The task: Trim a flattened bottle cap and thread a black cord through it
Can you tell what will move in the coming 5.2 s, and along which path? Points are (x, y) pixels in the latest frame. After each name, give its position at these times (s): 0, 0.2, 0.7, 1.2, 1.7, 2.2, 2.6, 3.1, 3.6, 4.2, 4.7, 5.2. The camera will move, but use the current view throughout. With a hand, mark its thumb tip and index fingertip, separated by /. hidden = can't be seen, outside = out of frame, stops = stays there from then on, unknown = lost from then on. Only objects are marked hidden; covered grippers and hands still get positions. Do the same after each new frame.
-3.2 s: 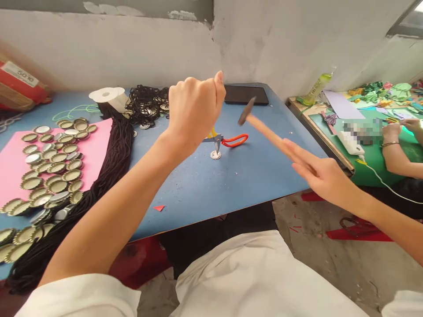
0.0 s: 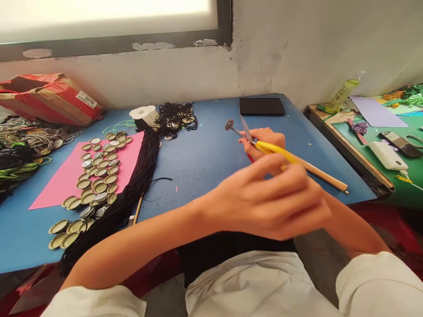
red and yellow handled scissors: (258, 145) (268, 135) (251, 163) (247, 152) (245, 146) (247, 159) (248, 165) (248, 168) (253, 164) (249, 178) (246, 183) (244, 179)
flattened bottle cap: (229, 125) (241, 111) (217, 140) (216, 144) (222, 150) (221, 148) (220, 149) (219, 147) (219, 144) (219, 147) (218, 153) (223, 149)
left hand: (299, 196)/(296, 202) (238, 138)/(242, 140) (216, 136)/(223, 135) (216, 142)/(221, 144) (219, 150)/(224, 154) (220, 149)/(226, 150) (217, 153)/(224, 149) (217, 151)/(225, 146) (218, 149)/(222, 144) (215, 153)/(221, 148) (218, 153)/(223, 154) (221, 151)/(225, 155)
right hand: (249, 140)/(241, 141) (254, 128)/(246, 127) (235, 153)/(228, 154) (236, 160)/(232, 159) (227, 154)/(229, 151) (233, 157)/(230, 161) (231, 158)/(226, 165) (237, 160)/(231, 167) (230, 156)/(220, 156) (234, 164)/(218, 160) (237, 167)/(223, 162) (239, 163)/(231, 165)

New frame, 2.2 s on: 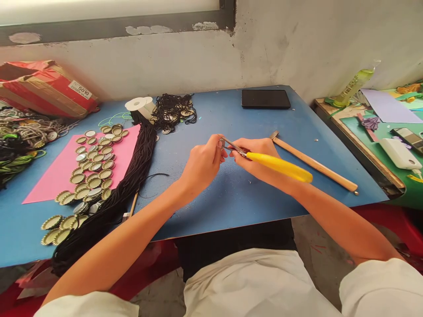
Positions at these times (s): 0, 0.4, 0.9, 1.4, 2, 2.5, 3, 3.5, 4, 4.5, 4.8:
red and yellow handled scissors: (249, 156) (250, 162) (250, 166) (255, 161) (251, 176) (247, 181) (245, 177) (242, 178) (239, 184) (244, 179) (238, 174)
flattened bottle cap: (221, 143) (220, 145) (220, 142) (219, 139) (219, 142) (219, 148) (224, 144) (222, 147) (222, 155) (223, 159) (220, 156)
left hand: (220, 144)/(226, 146) (216, 148)/(225, 144) (216, 147)/(225, 141) (218, 144)/(222, 138) (214, 148)/(221, 143) (218, 148)/(223, 149) (220, 146)/(225, 151) (218, 149)/(223, 152) (218, 156)/(222, 163) (210, 168)/(218, 169) (210, 166)/(217, 166)
right hand: (234, 153)/(230, 158) (232, 154)/(226, 162) (238, 156)/(231, 163) (231, 152)/(219, 151) (234, 161)/(217, 156) (238, 164)/(222, 158) (240, 159)/(231, 161) (239, 160)/(232, 162) (240, 164)/(237, 171) (244, 165)/(253, 179) (239, 162)/(249, 175)

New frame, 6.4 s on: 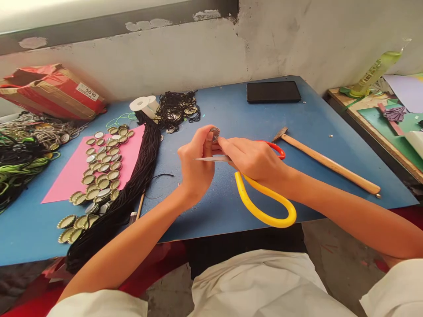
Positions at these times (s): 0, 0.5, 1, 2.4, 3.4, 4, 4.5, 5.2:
red and yellow handled scissors: (240, 169) (250, 164) (251, 166) (260, 156) (253, 160) (255, 151) (247, 149) (247, 143)
flattened bottle cap: (215, 134) (223, 132) (221, 135) (220, 141) (223, 142) (221, 140) (214, 139) (216, 141)
left hand: (213, 129)/(219, 135) (224, 133)/(218, 136) (227, 136)/(218, 156) (226, 141)/(221, 163) (223, 142)/(229, 140) (224, 139)/(226, 144) (216, 139)/(220, 143) (217, 139)/(223, 142)
right hand: (234, 149)/(221, 147) (242, 148)/(229, 139) (240, 150)/(229, 145) (232, 148)/(230, 165) (233, 149)/(235, 161) (231, 145)/(244, 160) (236, 162)/(228, 154) (230, 149)/(237, 159)

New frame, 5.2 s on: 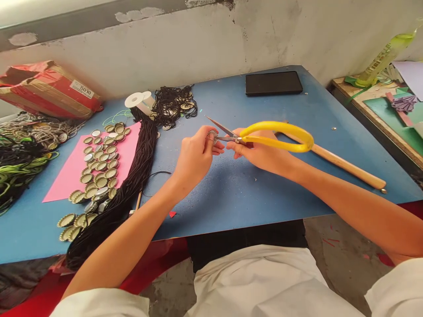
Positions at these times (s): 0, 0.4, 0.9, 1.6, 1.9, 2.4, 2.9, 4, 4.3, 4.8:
red and yellow handled scissors: (245, 138) (246, 151) (243, 151) (243, 150) (243, 152) (245, 151) (243, 153) (243, 159) (246, 153) (257, 146)
flattened bottle cap: (212, 137) (217, 138) (217, 141) (219, 140) (218, 139) (221, 141) (218, 142) (222, 141) (221, 141) (217, 136)
left hand: (214, 135)/(220, 137) (218, 137)/(223, 137) (221, 141)/(224, 144) (219, 137)/(223, 145) (218, 139)/(224, 142) (219, 145)/(225, 145) (218, 145)/(222, 146) (228, 141)/(225, 159) (230, 135)/(226, 156) (226, 134)/(225, 154)
right hand: (226, 145)/(235, 155) (228, 145)/(230, 155) (227, 144)/(236, 161) (228, 144)/(233, 159) (232, 146)/(235, 155) (230, 145)/(243, 158) (229, 146)/(244, 162) (233, 149)/(236, 161) (233, 145)/(244, 165) (224, 131)/(231, 153)

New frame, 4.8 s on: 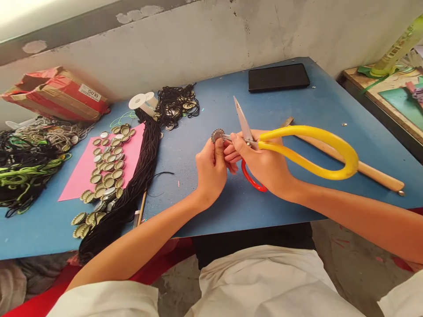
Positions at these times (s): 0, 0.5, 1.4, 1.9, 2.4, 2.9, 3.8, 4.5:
red and yellow handled scissors: (259, 145) (282, 118) (275, 122) (271, 124) (198, 88) (205, 125) stops
flattened bottle cap: (217, 136) (238, 165) hidden hidden (235, 161) stops
left hand: (225, 134)/(227, 154) (241, 167)/(226, 180) (242, 159)/(247, 159) (244, 161)/(244, 162) (201, 124)/(193, 121) unknown
right hand: (223, 131)/(231, 153) (245, 96)/(248, 117) (245, 103)/(246, 123) (253, 90)/(237, 114) (229, 153)/(223, 156) (231, 156)/(228, 163) stops

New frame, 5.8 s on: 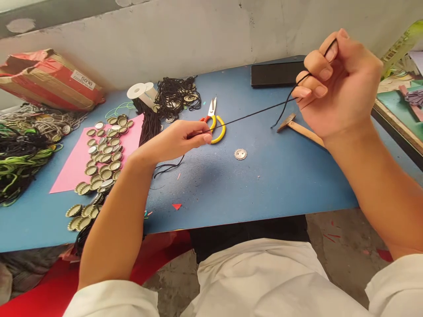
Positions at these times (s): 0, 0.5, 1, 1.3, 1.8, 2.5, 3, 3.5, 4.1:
single black cord: (278, 105) (319, 87) (326, 112) (272, 148) (262, 154) (296, 113) (301, 129) (314, 132) (286, 157)
left hand: (212, 136)/(206, 146) (198, 149)/(193, 152) (185, 135)/(182, 137) (228, 135)/(238, 124) (260, 159)/(260, 122) (215, 126)/(212, 134) (222, 136)/(220, 145) (237, 146)/(232, 156) (239, 156)/(241, 154)

